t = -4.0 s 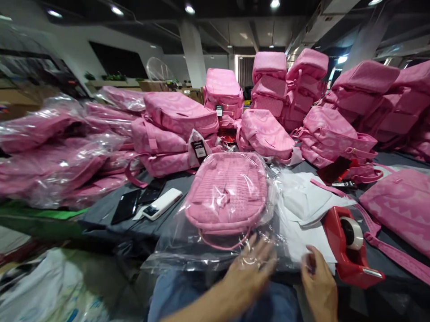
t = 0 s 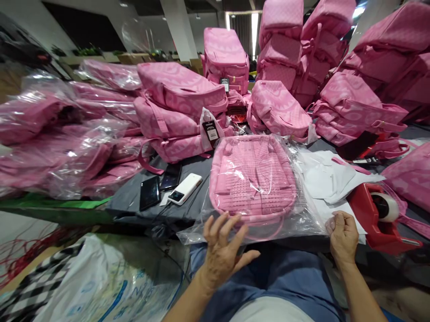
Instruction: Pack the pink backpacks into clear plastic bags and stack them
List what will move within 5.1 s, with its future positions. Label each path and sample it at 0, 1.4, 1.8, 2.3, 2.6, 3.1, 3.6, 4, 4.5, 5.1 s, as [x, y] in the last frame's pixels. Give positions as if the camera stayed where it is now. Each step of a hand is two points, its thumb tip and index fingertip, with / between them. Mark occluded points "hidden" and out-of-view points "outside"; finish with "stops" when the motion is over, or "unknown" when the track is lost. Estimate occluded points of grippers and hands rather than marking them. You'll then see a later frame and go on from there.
clear plastic bag: [254, 192] [251, 189] [250, 188] [251, 187] [252, 185] [250, 188] [249, 185] [250, 186] [256, 186] [249, 184]
strip of clear tape: hidden hidden [405, 235] [406, 236] [370, 226] [318, 210] [272, 197] [269, 203] hidden hidden
left hand: [253, 246]/[244, 228] [243, 209]/[241, 213] [243, 209]/[240, 214] [245, 204]/[244, 207] [245, 202]/[245, 206] [244, 202]/[245, 204] [244, 203]/[245, 205] [246, 207]/[245, 208] [214, 203]/[211, 208] [217, 208]/[212, 210]
right hand: [338, 212]/[333, 214] [396, 221]/[398, 222] [408, 228]/[404, 232] [409, 232]/[413, 238] unknown

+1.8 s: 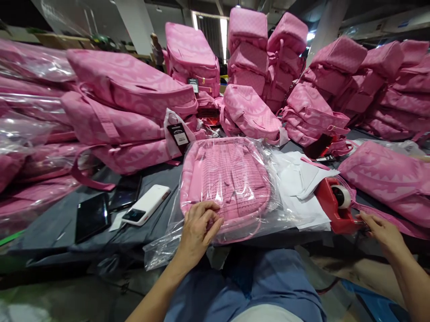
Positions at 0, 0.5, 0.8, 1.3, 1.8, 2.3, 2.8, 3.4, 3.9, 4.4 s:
clear plastic bag: [226, 194] [228, 193] [228, 191] [227, 194] [226, 191] [226, 192] [233, 191] [225, 190] [227, 190] [232, 188]
strip of clear tape: [356, 217] [357, 218] [333, 214] [292, 207] [250, 200] [247, 207] hidden hidden hidden hidden
strip of clear tape: hidden hidden hidden hidden hidden hidden hidden [357, 215] [371, 233] hidden
left hand: [220, 218]/[217, 224] [221, 212]/[221, 216] [222, 210]/[221, 214] [220, 210]/[221, 213] [220, 211]/[221, 213] [223, 215]/[222, 216] [186, 217]/[182, 223] [189, 221]/[183, 225] [189, 218]/[186, 226] [186, 216]/[182, 224]

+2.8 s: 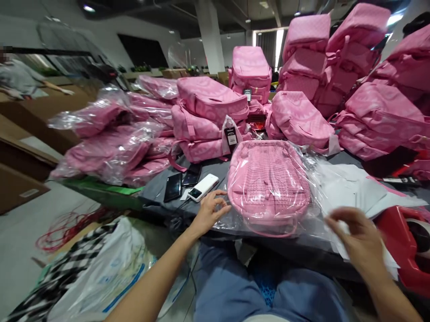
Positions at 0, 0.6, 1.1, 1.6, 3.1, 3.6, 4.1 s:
pink backpack with mesh back: [268, 183] [268, 183] [268, 183] [268, 183] hidden [278, 150] outside
clear plastic bag: [270, 192] [263, 190] [265, 190] [271, 189] hidden [277, 149] outside
right hand: [327, 219]/[336, 217] outside outside [289, 244]/[298, 256] unknown

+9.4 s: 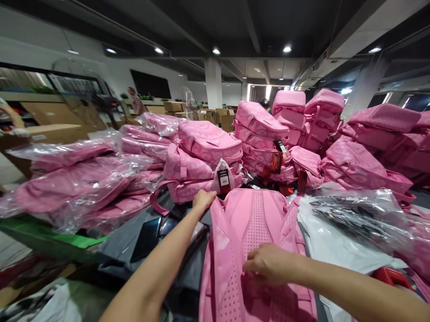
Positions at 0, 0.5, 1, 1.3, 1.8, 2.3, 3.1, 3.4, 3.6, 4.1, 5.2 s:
pink camouflage backpack: [257, 255] [255, 249] [252, 244] [252, 245] [254, 250] [254, 245] [250, 249] [249, 256] [251, 256] [250, 243] [257, 263]
right hand: [252, 274]/[248, 270] [210, 207]/[212, 209] [214, 215]/[217, 219] [214, 199]/[209, 192] [247, 313]/[248, 316] [284, 194]/[286, 197] [288, 206]/[295, 209] [289, 189]/[293, 190] [264, 190]/[271, 191] [257, 203]/[260, 192] [261, 211]/[264, 206]

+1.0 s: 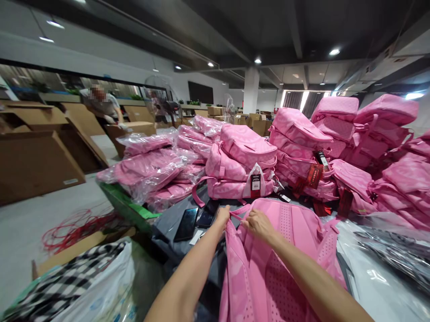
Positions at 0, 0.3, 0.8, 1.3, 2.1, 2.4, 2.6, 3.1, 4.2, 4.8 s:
pink camouflage backpack: [282, 264] [283, 266] [286, 273] [284, 265] [285, 272] [283, 280] [284, 280] [278, 262] [283, 287] [289, 272]
right hand: [246, 220]/[247, 226] [247, 204]/[243, 196] outside [325, 216]/[326, 220] [342, 237]/[348, 242] [342, 216]/[345, 216] [302, 207]/[309, 210] [289, 218]/[293, 207] [291, 228]/[295, 223] unknown

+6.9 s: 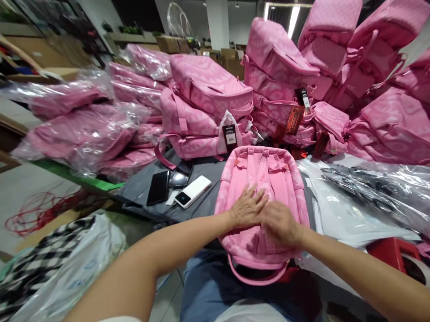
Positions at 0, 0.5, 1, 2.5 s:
pink camouflage backpack: [261, 207] [261, 228] stops
left hand: [268, 220]/[269, 207] [268, 231]/[271, 206] [274, 204]/[271, 185] [284, 204]/[285, 198]
right hand: [263, 225]/[256, 224] [248, 267]/[249, 264] [274, 193]/[278, 183] [318, 214]/[309, 218]

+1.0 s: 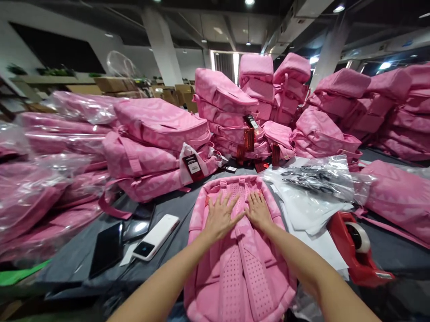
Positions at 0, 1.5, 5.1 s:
pink camouflage backpack: [239, 250] [229, 246] [242, 230]
clear plastic bag: hidden [261, 224] [239, 213]
left hand: [243, 218]/[238, 201] [245, 214]/[248, 209] [187, 226]/[191, 226]
right hand: [244, 208]/[245, 197] [263, 212]/[262, 218] [285, 218]/[278, 212]

